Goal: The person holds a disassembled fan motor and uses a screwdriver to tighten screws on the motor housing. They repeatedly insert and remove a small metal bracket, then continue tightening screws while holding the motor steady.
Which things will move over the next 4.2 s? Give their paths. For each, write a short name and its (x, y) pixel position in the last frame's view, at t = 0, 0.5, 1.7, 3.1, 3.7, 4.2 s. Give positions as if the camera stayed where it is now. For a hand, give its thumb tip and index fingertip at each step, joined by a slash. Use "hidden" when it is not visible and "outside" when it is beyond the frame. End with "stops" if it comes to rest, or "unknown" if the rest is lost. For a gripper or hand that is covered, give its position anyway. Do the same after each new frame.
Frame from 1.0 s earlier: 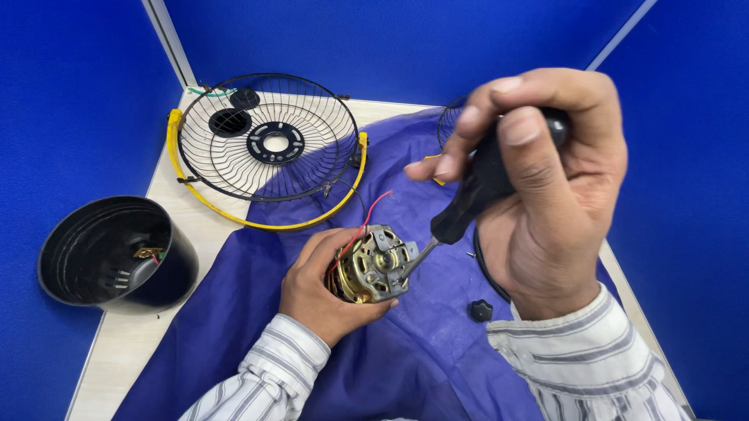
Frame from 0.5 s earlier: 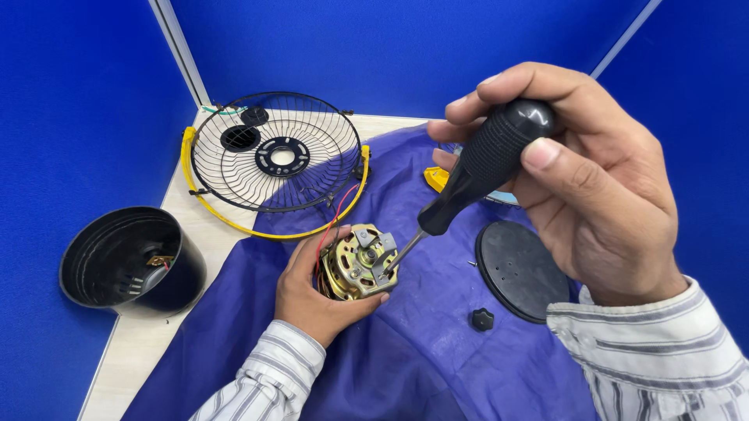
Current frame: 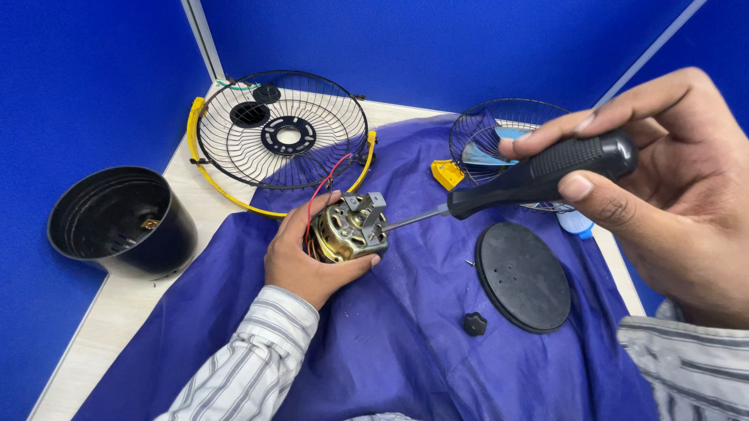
brass fan motor with wires: (349, 229) (376, 253) (378, 261) (394, 247) stops
black-handled screwdriver: (515, 185) (535, 228) (509, 278) (463, 226) stops
left hand: (373, 259)/(334, 197) (391, 291)/(376, 218) (387, 299)/(385, 225) (404, 280)/(401, 211) stops
right hand: (573, 178)/(574, 142) (558, 249)/(534, 205) (518, 288)/(521, 286) (423, 260)/(418, 253) (424, 258)/(421, 250) (423, 263)/(422, 261)

